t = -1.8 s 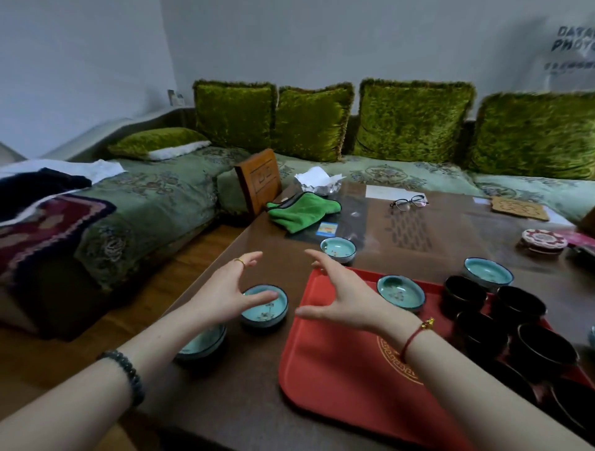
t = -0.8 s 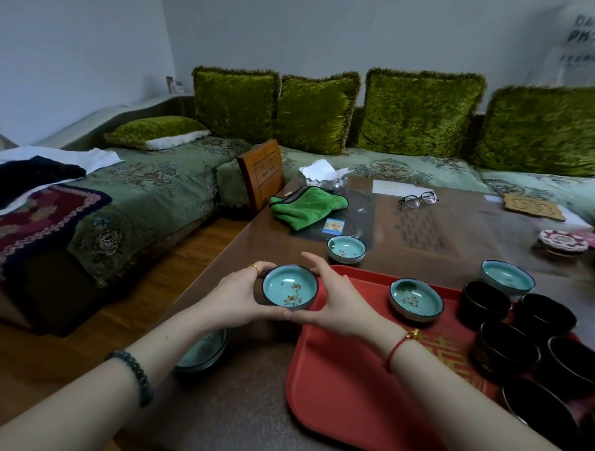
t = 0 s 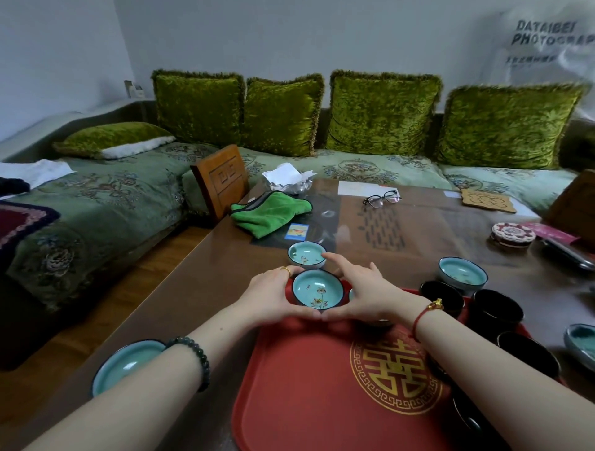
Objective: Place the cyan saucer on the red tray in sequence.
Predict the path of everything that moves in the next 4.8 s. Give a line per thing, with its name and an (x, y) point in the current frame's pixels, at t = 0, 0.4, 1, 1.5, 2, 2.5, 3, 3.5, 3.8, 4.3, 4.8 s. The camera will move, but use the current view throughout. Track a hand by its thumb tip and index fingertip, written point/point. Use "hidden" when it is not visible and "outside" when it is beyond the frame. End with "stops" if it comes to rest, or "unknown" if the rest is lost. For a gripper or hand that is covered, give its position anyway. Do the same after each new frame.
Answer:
cyan floral saucer: (128, 369) (128, 369) (128, 369) (128, 369) (135, 373) (142, 360) (258, 320) (314, 342) (311, 348) (318, 346) (318, 346)
left hand: (323, 315)/(309, 266) (322, 317)/(307, 272) (259, 325)/(248, 265) (144, 398)/(132, 311) (133, 413)/(123, 334) (141, 397)/(133, 324) (260, 356)/(244, 296) (320, 383)/(296, 315) (320, 385)/(296, 317) (336, 381)/(305, 298) (536, 368)/(490, 276)
right hand: (318, 314)/(321, 250) (317, 316)/(319, 256) (310, 314)/(311, 244) (201, 397)/(213, 299) (144, 412)/(177, 320) (149, 384)/(176, 319) (268, 345)/(284, 291) (322, 365)/(334, 315) (322, 368)/(334, 318) (332, 363)/(347, 303) (518, 332)/(531, 269)

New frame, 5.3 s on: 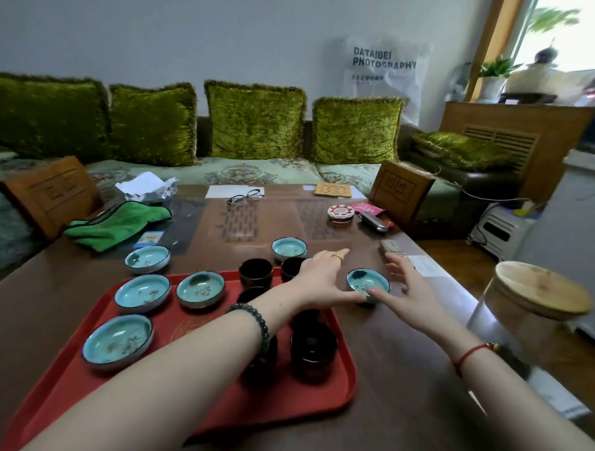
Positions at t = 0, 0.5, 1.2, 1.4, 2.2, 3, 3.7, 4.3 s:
cyan floral saucer: (368, 284) (368, 285) (352, 251) (308, 249) (189, 314) (191, 329) stops
left hand: (367, 297)/(348, 247) (369, 298)/(355, 266) (352, 271)/(334, 224) (305, 273)/(290, 224) (178, 344)/(176, 292) (183, 350)/(179, 301) (132, 259)/(119, 231) (138, 269)/(132, 251)
right hand: (364, 288)/(380, 251) (365, 299)/(383, 264) (349, 273)/(368, 229) (303, 275)/(323, 224) (170, 345)/(190, 282) (180, 356)/(188, 292) (149, 270)/(162, 226) (144, 277)/(160, 247)

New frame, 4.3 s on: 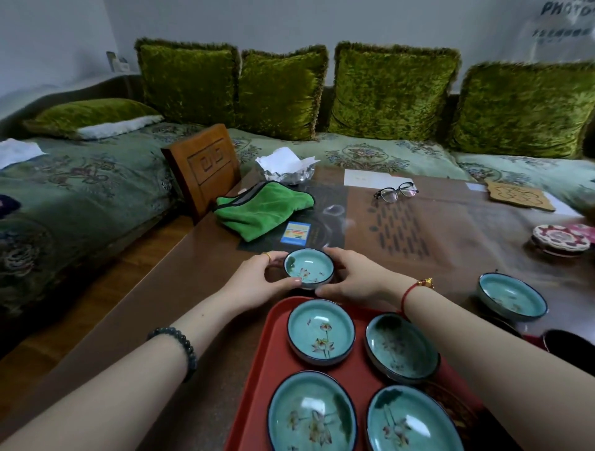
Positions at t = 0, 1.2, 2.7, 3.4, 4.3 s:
cyan floral saucer: (309, 267) (345, 409) outside stops
left hand: (303, 284)/(291, 253) outside/(310, 372) outside outside/(583, 301) (498, 313)/(485, 273)
right hand: (310, 297)/(319, 252) outside/(380, 345) outside outside (529, 319)/(527, 271)

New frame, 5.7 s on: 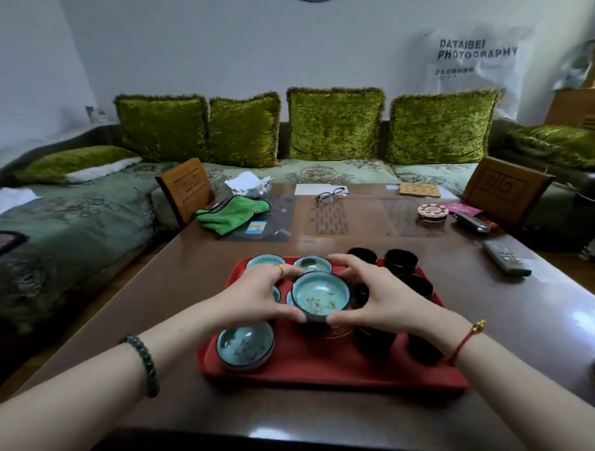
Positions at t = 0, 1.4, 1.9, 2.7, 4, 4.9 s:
cyan floral saucer: (321, 295) (310, 347) stops
left hand: (309, 317)/(310, 267) (268, 282)/(265, 256) (277, 271)/(282, 270) (259, 284)/(257, 260) (260, 301)/(249, 271) (241, 370)/(237, 302)
right hand: (324, 323)/(322, 256) (309, 290)/(309, 257) (298, 276)/(298, 269) (315, 287)/(312, 273) (314, 285)/(312, 267) (288, 363)/(291, 311)

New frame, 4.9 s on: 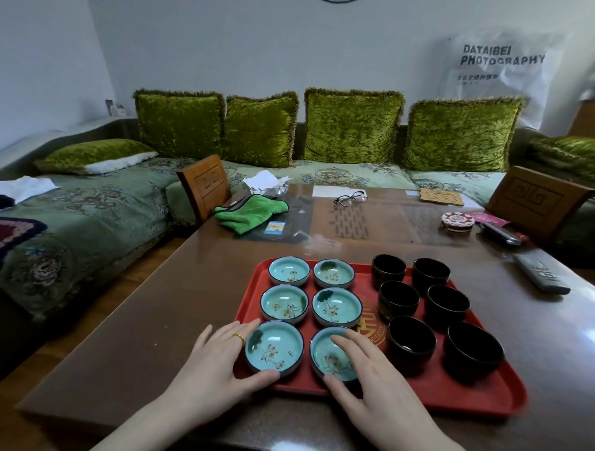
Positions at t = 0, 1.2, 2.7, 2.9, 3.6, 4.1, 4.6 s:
left hand: (277, 383)/(264, 306) (302, 381)/(281, 295) (289, 279)/(299, 273) (289, 279)/(300, 274) (270, 290)/(270, 271) (286, 308)/(266, 275) (286, 370)/(257, 302)
right hand: (324, 377)/(322, 319) (399, 349)/(402, 296) (331, 287)/(333, 278) (331, 286)/(326, 279) (338, 298)/(343, 265) (329, 313)/(341, 271) (316, 370)/(332, 312)

